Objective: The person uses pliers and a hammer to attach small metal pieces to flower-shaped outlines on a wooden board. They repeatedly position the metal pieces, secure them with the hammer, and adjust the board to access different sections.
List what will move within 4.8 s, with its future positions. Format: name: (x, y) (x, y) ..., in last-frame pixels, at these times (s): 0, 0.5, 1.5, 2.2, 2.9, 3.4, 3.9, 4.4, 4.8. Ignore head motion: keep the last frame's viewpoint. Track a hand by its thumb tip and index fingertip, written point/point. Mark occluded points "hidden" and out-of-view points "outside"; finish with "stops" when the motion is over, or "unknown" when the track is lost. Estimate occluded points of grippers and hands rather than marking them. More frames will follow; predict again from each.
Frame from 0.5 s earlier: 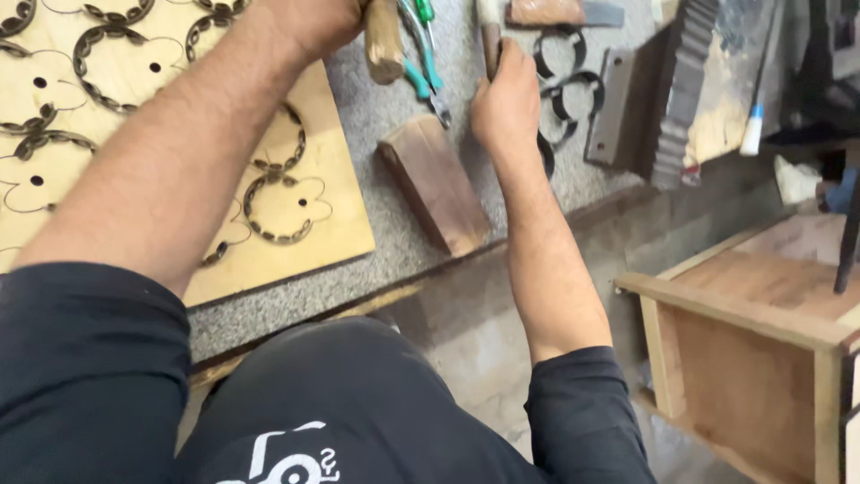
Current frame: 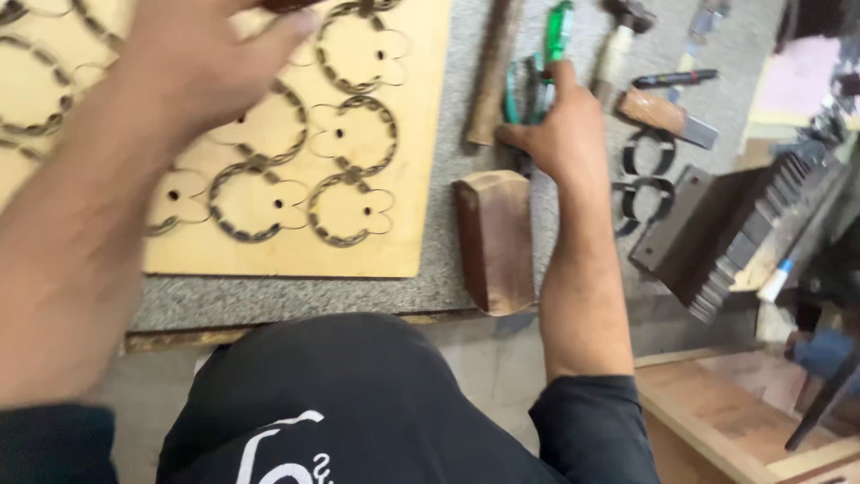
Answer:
teal-handled cutting pliers: (524, 108) (626, 108) (227, 151) (196, 126) (156, 107) (165, 85) (152, 68) (134, 57) (132, 76)
left hand: (255, 49)/(248, 26) (58, 205)/(39, 188) (111, 202)/(85, 192) (109, 205)/(87, 202) (124, 205)/(125, 195) (70, 151)/(53, 134) (72, 144)/(54, 126) (73, 144)/(57, 123) (77, 148)/(62, 127)
right hand: (515, 126)/(552, 75) (621, 107)/(619, 93) (223, 173)/(225, 109) (185, 147)/(192, 101) (129, 126)/(167, 60) (135, 80)/(165, 53) (121, 80)/(152, 21) (101, 61)/(129, 20) (112, 88)/(112, 29)

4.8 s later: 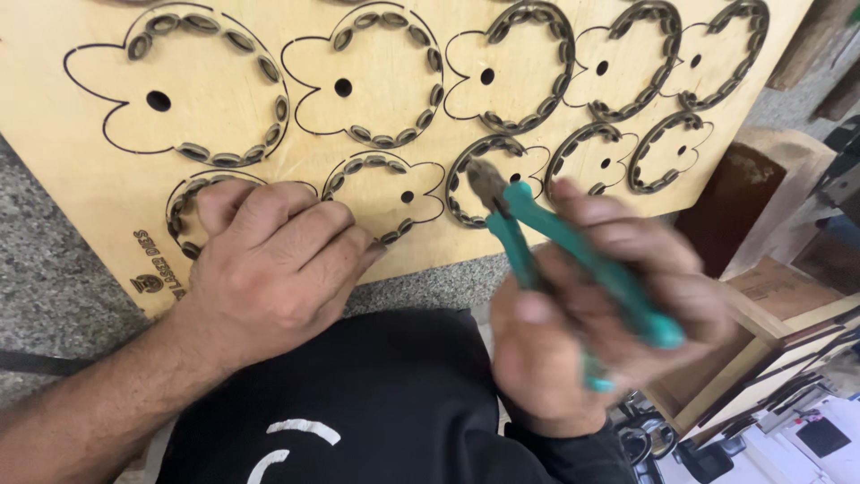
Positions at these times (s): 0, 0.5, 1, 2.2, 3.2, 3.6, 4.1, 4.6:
teal-handled cutting pliers: (558, 255) (582, 233) (516, 253) (588, 238) (586, 248) (629, 257) (481, 293) (448, 249)
wooden die board with flower outlines: (390, 121) (390, 121) (390, 121) (390, 121) (390, 121) (390, 121) (410, 82) (370, 200)
left hand: (373, 253)/(361, 234) (375, 248)/(360, 236) (373, 253)/(358, 234) (379, 245)/(365, 234) (384, 248)/(366, 235) (381, 243)/(365, 236) (387, 244)/(368, 244) (369, 225)/(363, 223)
right hand: (550, 291)/(675, 314) (576, 274)/(759, 244) (496, 270)/(580, 321) (626, 278)/(695, 247) (596, 297)/(705, 261) (658, 302)/(728, 293) (506, 335)/(532, 345) (738, 194)/(770, 184)

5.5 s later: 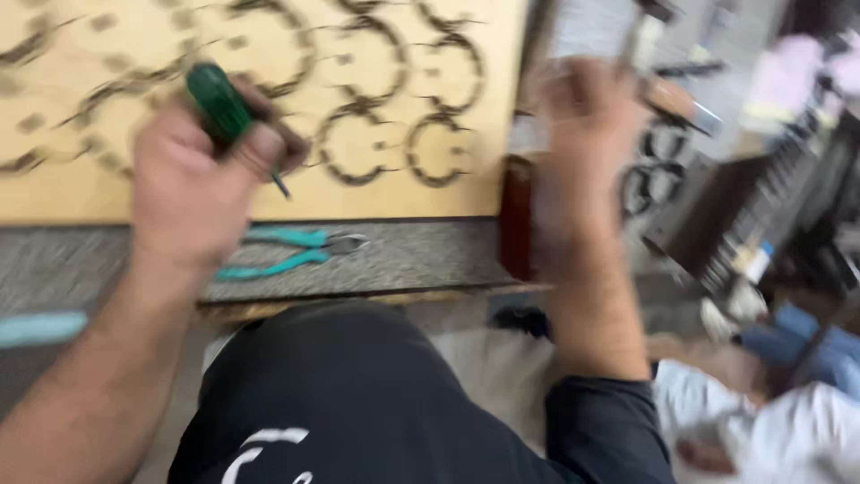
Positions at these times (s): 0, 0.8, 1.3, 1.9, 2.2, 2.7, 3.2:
small hammer with white-wrapped handle: (640, 47) (617, 188) (376, 249) (340, 262) (329, 256) (310, 249) (328, 268)
green-handled screwdriver: (235, 121) (276, 81) (406, 155) (389, 219) (389, 221) (372, 226) (354, 212)
left hand: (275, 126)/(266, 114) (175, 121)/(193, 92) (327, 134)/(346, 136) (343, 184)/(331, 167) (339, 191)/(333, 170) (334, 197)/(338, 175) (327, 192)/(338, 181)
right hand: (544, 102)/(560, 89) (662, 166)/(627, 149) (383, 294)/(380, 267) (336, 326)/(337, 298) (326, 327)/(327, 294) (306, 323)/(293, 296) (308, 327)/(303, 305)

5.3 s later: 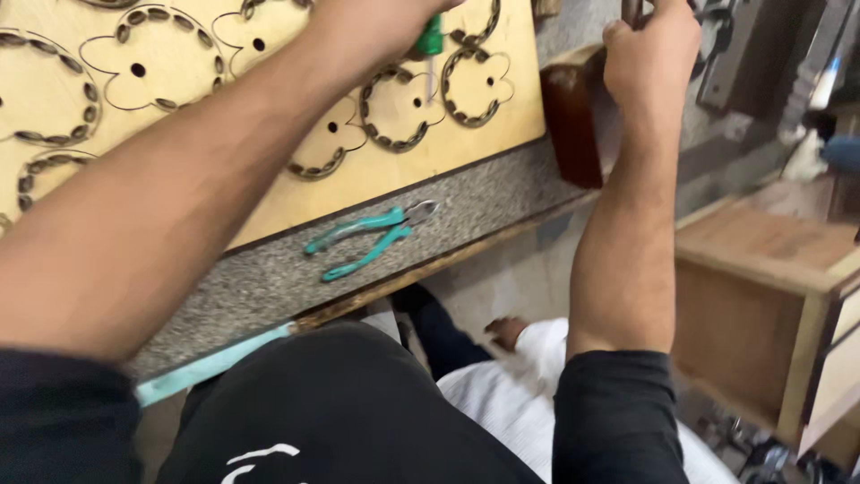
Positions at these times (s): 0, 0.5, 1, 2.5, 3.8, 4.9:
teal-handled cutting pliers: (372, 237) (375, 261) (393, 252) (371, 120) (335, 132) (391, 88)
small hammer with white-wrapped handle: (633, 13) outside outside hidden hidden hidden
green-handled screwdriver: (430, 43) outside outside hidden hidden hidden
right hand: (614, 33)/outside (422, 271)/(406, 237) (442, 266)/(434, 248) (346, 89)/(368, 61) (291, 132)/(320, 85) (362, 96)/outside

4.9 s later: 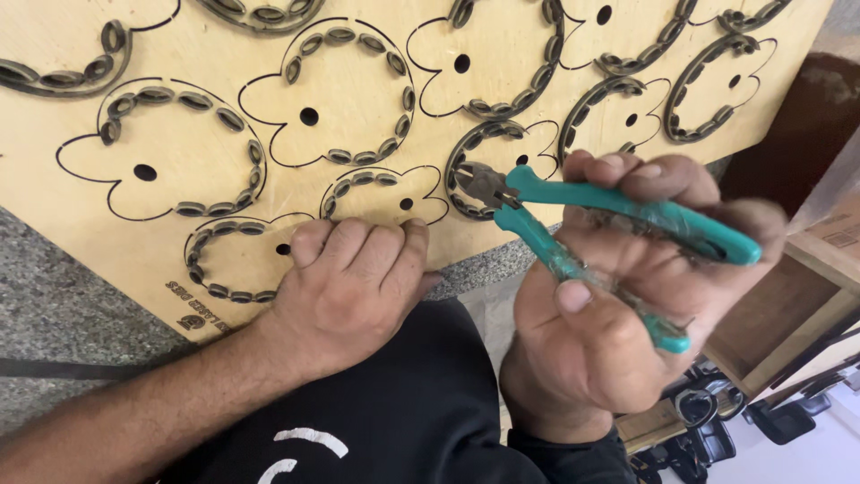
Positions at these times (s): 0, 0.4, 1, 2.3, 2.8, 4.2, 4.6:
teal-handled cutting pliers: (591, 231) (592, 215) (641, 223) (591, 202) (586, 188) (504, 262) (504, 262)
left hand: (427, 279)/(418, 227) (426, 279)/(419, 231) (426, 278)/(417, 226) (425, 262)/(417, 211) (424, 262)/(417, 211) (501, 317)/(494, 283) (513, 331)/(494, 302)
right hand: (581, 286)/(719, 220) (598, 270)/(741, 168) (682, 286)/outside (580, 236)/(703, 185) (615, 205)/(725, 175) unknown

